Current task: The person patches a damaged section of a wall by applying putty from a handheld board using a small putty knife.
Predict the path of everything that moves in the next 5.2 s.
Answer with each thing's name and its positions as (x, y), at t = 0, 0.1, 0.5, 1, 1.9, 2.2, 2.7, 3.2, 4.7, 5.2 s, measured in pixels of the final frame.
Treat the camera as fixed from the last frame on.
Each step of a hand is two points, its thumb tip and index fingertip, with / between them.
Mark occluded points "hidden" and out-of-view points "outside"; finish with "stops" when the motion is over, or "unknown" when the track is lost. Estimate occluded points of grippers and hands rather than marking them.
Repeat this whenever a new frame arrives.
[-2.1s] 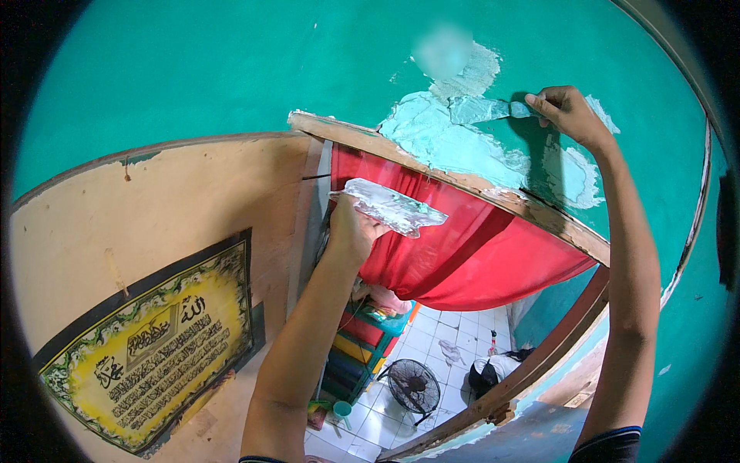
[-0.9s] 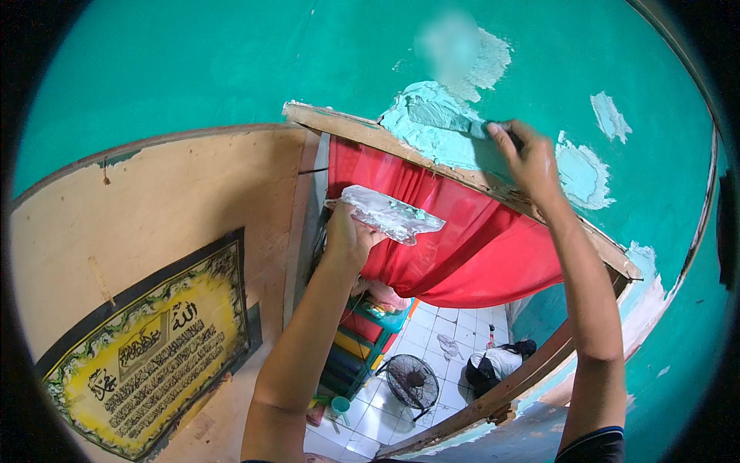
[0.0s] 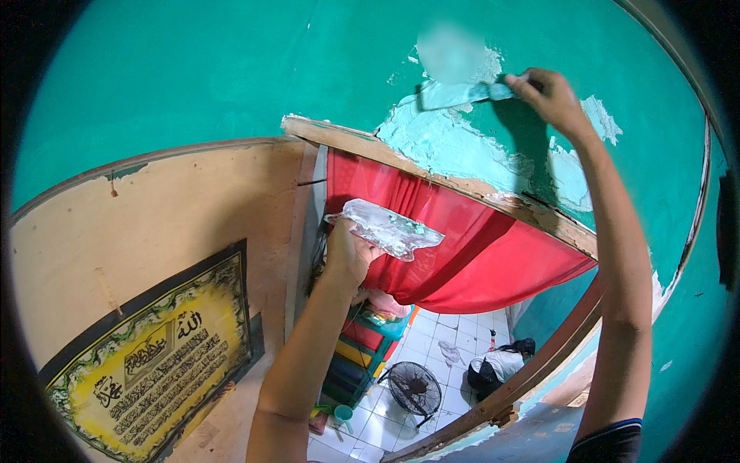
small putty knife: (476, 93) (450, 103) (480, 99) (445, 142) (437, 127) (484, 110) (464, 128) (471, 113) (476, 169) (514, 180)
putty-smeared board: (387, 229) (386, 231) (381, 235) (383, 241) (383, 244) (381, 245) (387, 254) (389, 271) (378, 302) (383, 304)
left hand: (353, 217)/(367, 207) (352, 220)/(366, 209) (348, 225)/(360, 215) (350, 233)/(362, 221) (349, 235)/(360, 224) (348, 236)/(359, 224) (353, 248)/(366, 236) (356, 266)/(368, 250) (345, 302)/(357, 286) (351, 302)/(364, 287)
right hand: (508, 81)/(520, 87) (480, 87)/(494, 92) (510, 85)/(524, 90) (473, 130)/(487, 133) (461, 113)/(473, 114) (511, 98)/(523, 106) (492, 118)/(505, 121) (507, 103)/(517, 112) (507, 190)/(508, 183) (549, 201)/(547, 194)

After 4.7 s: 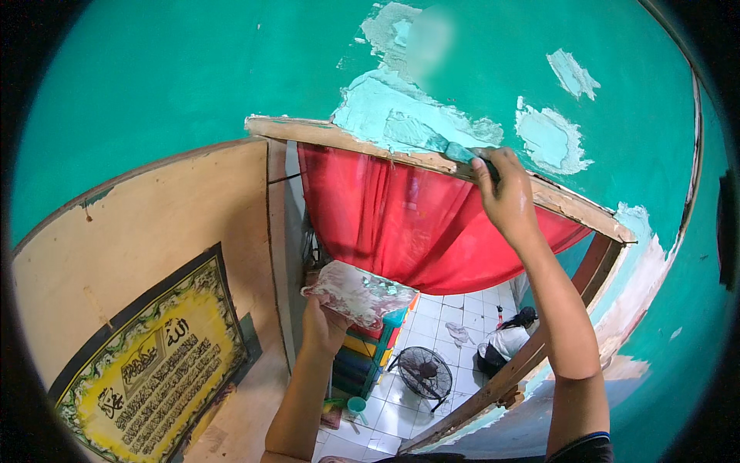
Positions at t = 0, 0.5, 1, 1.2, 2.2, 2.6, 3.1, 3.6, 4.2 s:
small putty knife: (442, 144) (485, 150) (427, 131) (456, 138) (463, 141) (433, 154) (499, 154) (451, 142) (542, 166)
putty-smeared board: (361, 293) (367, 294) (358, 300) (356, 298) (345, 303) (354, 306) (356, 307) (366, 318) (376, 324)
left hand: (326, 295)/(339, 278) (333, 295)/(345, 279) (326, 301)/(336, 283) (323, 299)/(334, 282) (312, 307)/(323, 291) (320, 308)/(331, 293) (320, 309)/(333, 294) (332, 320)/(343, 304) (347, 326)/(357, 309)
right hand: (479, 162)/(479, 154) (527, 170)/(525, 162) (467, 142)/(467, 136) (496, 153)/(496, 146) (501, 156)/(501, 150) (474, 168)/(473, 157) (533, 176)/(532, 168) (489, 161)/(488, 154) (574, 186)/(572, 176)

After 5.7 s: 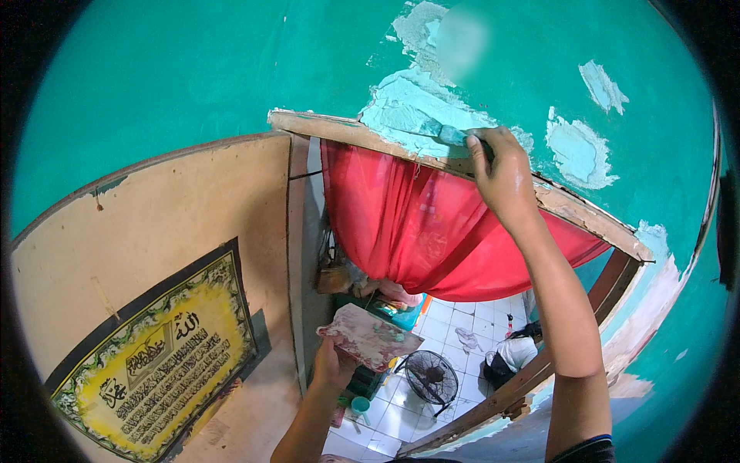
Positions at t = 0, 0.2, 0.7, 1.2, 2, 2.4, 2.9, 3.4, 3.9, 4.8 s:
small putty knife: (435, 130) (460, 130) (427, 109) (425, 107) (515, 118) (448, 126) (522, 148) (487, 148) (553, 169) (458, 133)
right hand: (474, 140)/(475, 137) (500, 143)/(500, 139) (465, 120)/(467, 116) (471, 116)/(472, 112) (556, 135)/(555, 135) (489, 137)/(490, 134) (561, 167)/(559, 164) (526, 166)/(527, 162) (590, 188)/(586, 183) (496, 141)/(495, 132)

